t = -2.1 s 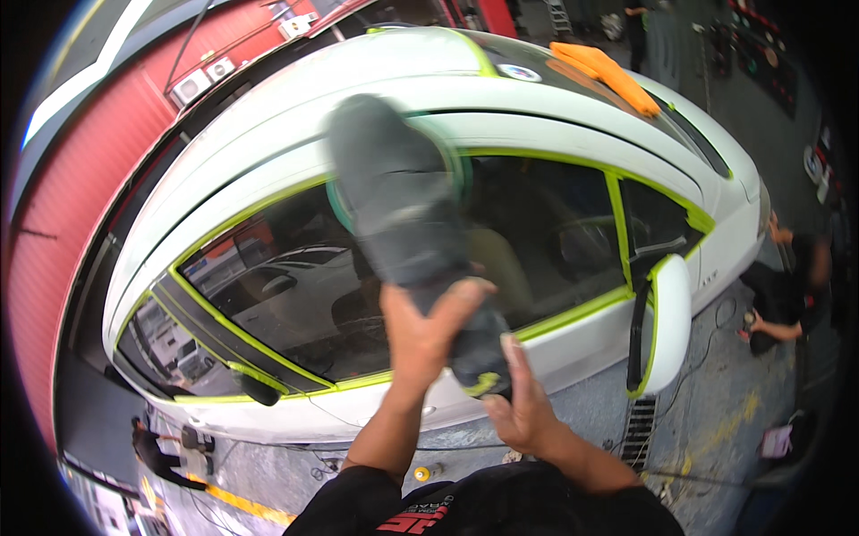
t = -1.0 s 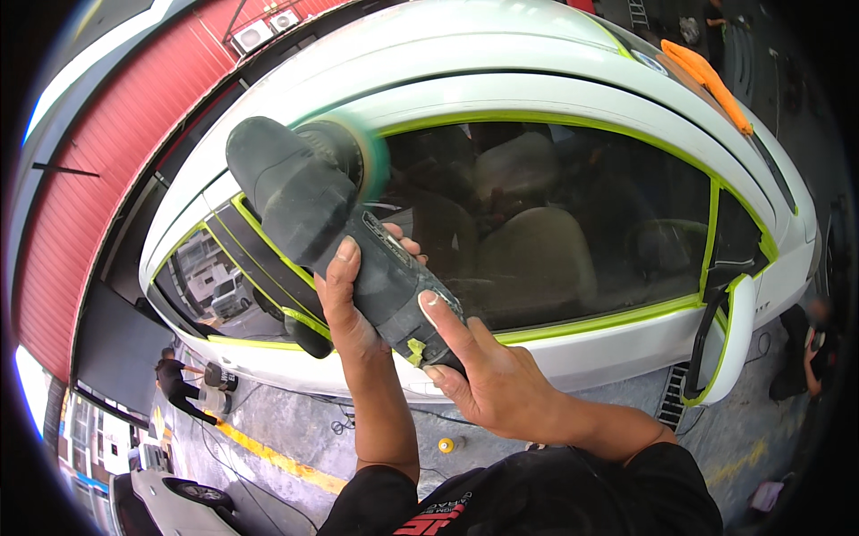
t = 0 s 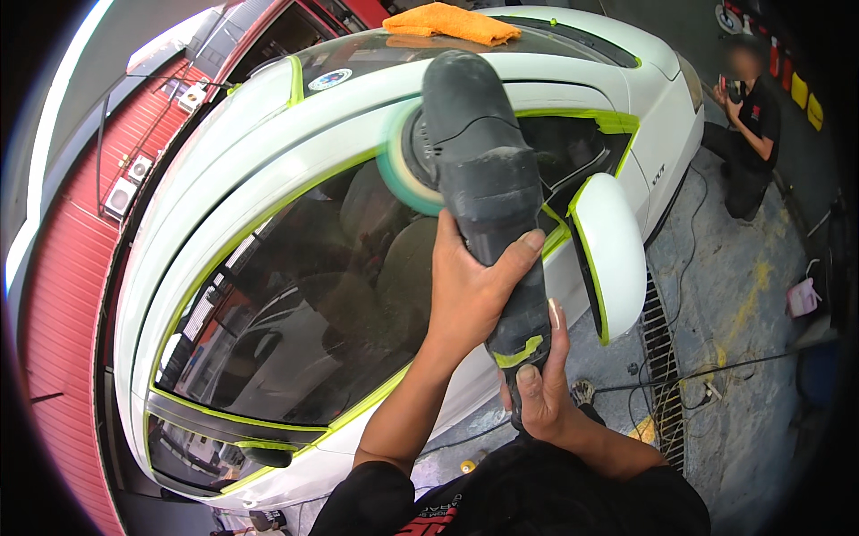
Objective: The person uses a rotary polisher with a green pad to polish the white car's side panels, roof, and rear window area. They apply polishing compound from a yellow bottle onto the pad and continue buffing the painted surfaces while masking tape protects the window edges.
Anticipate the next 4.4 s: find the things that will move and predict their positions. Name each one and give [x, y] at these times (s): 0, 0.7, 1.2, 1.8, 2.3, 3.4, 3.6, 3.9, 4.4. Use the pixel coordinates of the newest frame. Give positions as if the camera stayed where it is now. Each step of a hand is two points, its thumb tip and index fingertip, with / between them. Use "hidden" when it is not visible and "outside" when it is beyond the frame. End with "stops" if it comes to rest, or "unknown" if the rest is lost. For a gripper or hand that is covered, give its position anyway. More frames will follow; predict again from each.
dark gray rotary polisher with green pad: [486, 201] [551, 152] [374, 226] [567, 150] [625, 158] [583, 147] [587, 155] [568, 151] [530, 157]
left hand: [534, 237]/[485, 204] [603, 172]/[554, 161] [389, 240]/[405, 209] [605, 133]/[567, 137] [666, 122]/[638, 125] [625, 120]/[581, 134] [630, 122]/[585, 137] [609, 124]/[559, 144] [580, 129]/[525, 147]
right hand: [518, 373]/[543, 305] [598, 329]/[602, 260] [552, 325]/[499, 242] [666, 192]/[630, 142] [691, 176]/[671, 145] [664, 180]/[632, 144] [667, 181]/[639, 143] [653, 184]/[623, 146] [642, 198]/[602, 155]

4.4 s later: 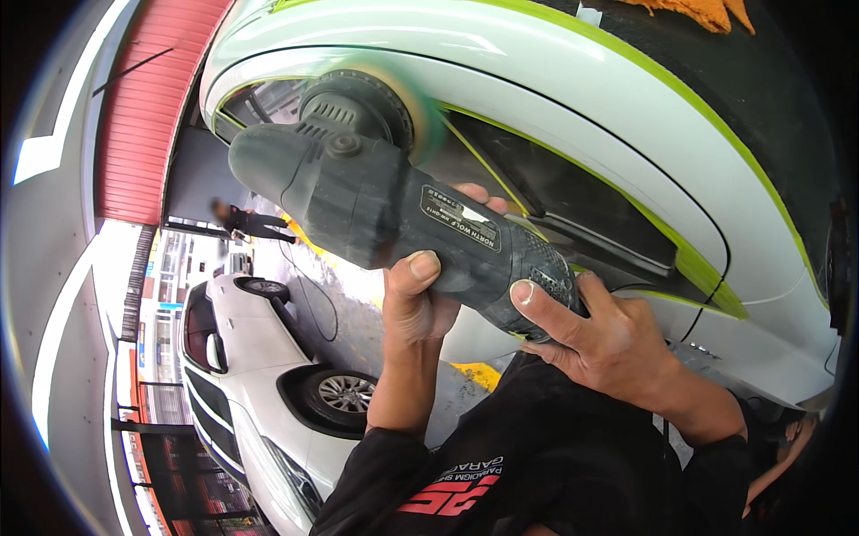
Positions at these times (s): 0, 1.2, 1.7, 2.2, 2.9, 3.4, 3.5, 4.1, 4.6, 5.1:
dark gray rotary polisher with green pad: [393, 208] [262, 136] [569, 242] [709, 307] [240, 114] [248, 135] [328, 145] [652, 331] [444, 258] [747, 379]
left hand: [430, 260]/[456, 179] [258, 170]/[295, 104] [633, 378]/[652, 304] [682, 429]/[697, 364] [221, 111]/[251, 72] [224, 125]/[281, 74] [289, 191]/[381, 92] [648, 443]/[710, 355] [434, 222]/[547, 172] [729, 441]/[762, 380]
right hand: [540, 353]/[517, 290] [394, 252]/[328, 184] [579, 405]/[636, 373] [606, 402]/[667, 399] [321, 242]/[277, 129] [323, 322]/[342, 218] [391, 398]/[498, 332] [486, 497]/[613, 473] [435, 438]/[548, 406] [620, 489]/[687, 456]

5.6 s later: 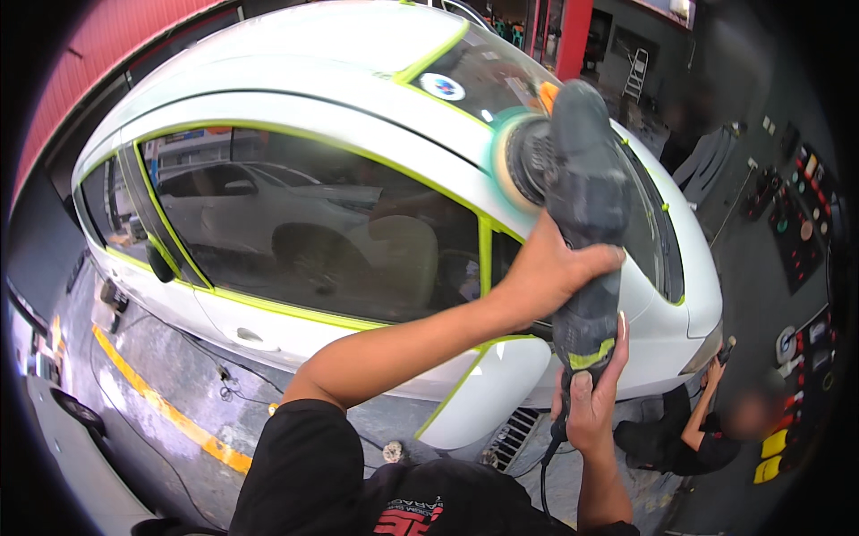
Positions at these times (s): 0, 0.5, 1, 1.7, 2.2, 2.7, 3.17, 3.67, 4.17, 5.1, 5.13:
dark gray rotary polisher with green pad: [580, 214] [233, 112] [246, 107] [134, 153] [124, 205] [114, 185] [117, 155] [130, 168] [131, 179] [141, 197] [146, 203]
left hand: [619, 255]/[597, 207] [232, 89]/[271, 82] [236, 99]/[268, 114] [131, 119]/[121, 105] [123, 195]/[111, 188] [110, 173]/[101, 169] [102, 151]/[95, 150] [109, 171]/[102, 172] [110, 181]/[102, 184] [119, 206]/[109, 206] [123, 216]/[114, 214]
right hand: [587, 374]/[620, 317] [269, 221]/[293, 126] [291, 229]/[319, 145] [157, 211]/[162, 157] [163, 252]/[142, 212] [145, 229]/[131, 185] [147, 189]/[140, 141] [163, 202]/[156, 150] [164, 206]/[143, 161] [189, 233]/[161, 190] [197, 246]/[167, 203]

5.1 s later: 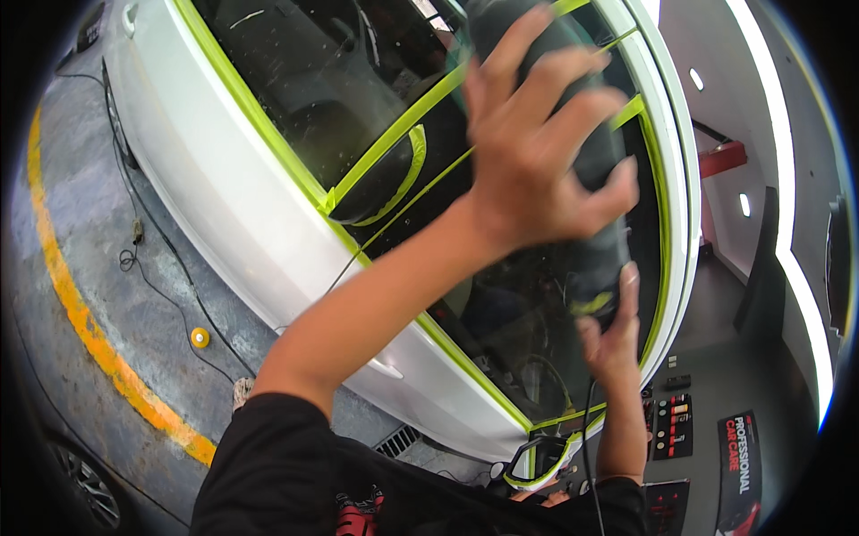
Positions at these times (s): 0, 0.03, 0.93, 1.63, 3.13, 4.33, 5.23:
dark gray rotary polisher with green pad: [564, 154] [547, 163] [528, 205] [399, 323] [627, 171] [477, 283] [435, 345]
left hand: [609, 171]/[610, 122] [589, 194]/[590, 147] [561, 228]/[556, 188] [426, 335]/[412, 316] [669, 224]/[679, 183] [512, 312]/[528, 269] [466, 377]/[438, 342]
right hand: [570, 327]/[623, 272] [560, 342]/[607, 288] [573, 362]/[613, 305] [477, 431]/[484, 383] [598, 352]/[658, 312] [479, 394]/[499, 362] [507, 432]/[502, 413]

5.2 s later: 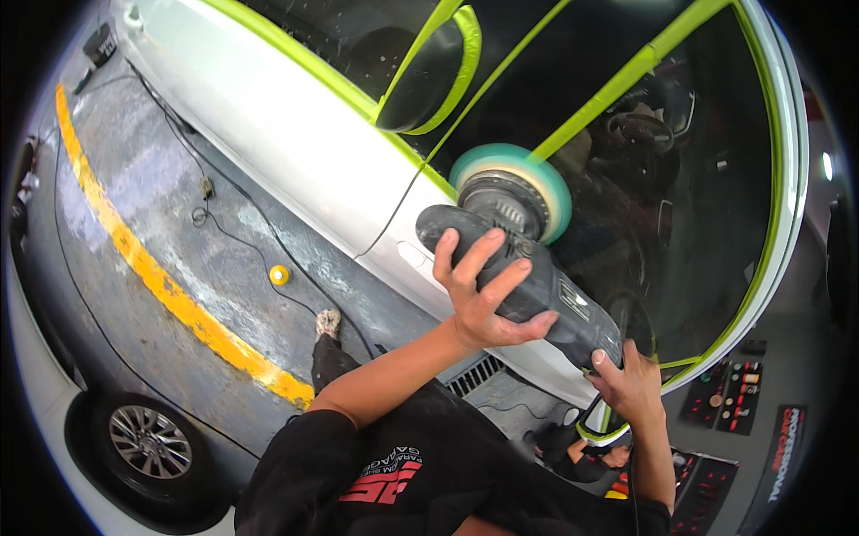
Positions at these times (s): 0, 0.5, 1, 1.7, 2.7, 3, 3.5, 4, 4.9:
dark gray rotary polisher with green pad: [517, 268] [520, 251] [646, 155] [533, 247] [685, 85] [638, 56] [645, 37] [777, 95] hidden
left hand: [549, 309]/[517, 263] [550, 295]/[522, 248] [662, 254]/[660, 189] [564, 296]/[546, 259] [741, 141]/[744, 68] [706, 81]/[698, 7] [718, 57]/outside unknown
right hand: [589, 379]/[587, 356] [596, 370]/[591, 353] [656, 362]/[699, 333] [607, 380]/[611, 355] [673, 320]/[737, 267] [674, 293]/[732, 227] [681, 279]/[740, 209] [725, 242]/[792, 181] [653, 207]/[728, 103]

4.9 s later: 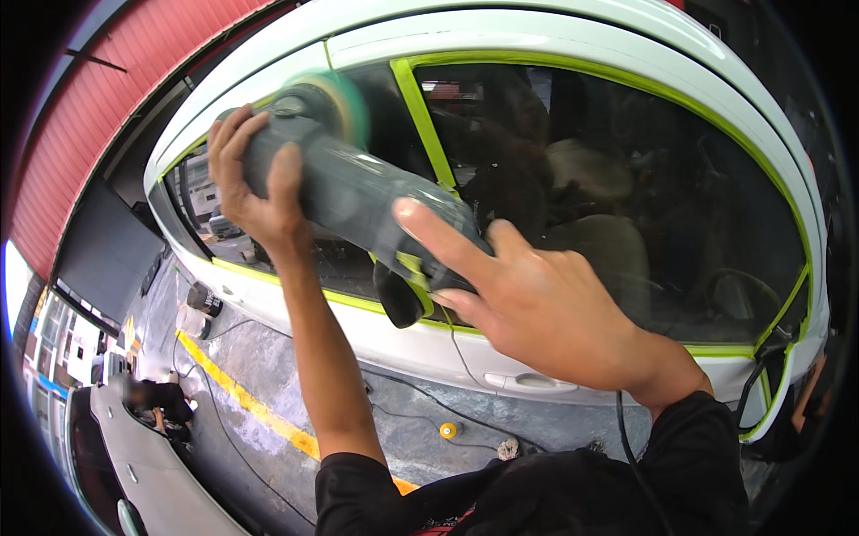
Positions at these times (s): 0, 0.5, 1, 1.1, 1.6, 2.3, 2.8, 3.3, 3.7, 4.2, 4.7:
dark gray rotary polisher with green pad: [342, 181] [266, 135] [416, 110] [435, 96] [273, 65] [771, 111] hidden hidden [828, 201] outside outside
left hand: [298, 152]/[271, 117] [222, 113]/[214, 88] [418, 53]/outside [438, 40]/outside [227, 21]/[236, 4] outside unknown
right hand: [469, 309]/[425, 218] [366, 233]/[323, 152] [532, 314]/[533, 206] [533, 308]/[544, 201] [343, 194]/[313, 98] [750, 307]/[796, 199] unknown

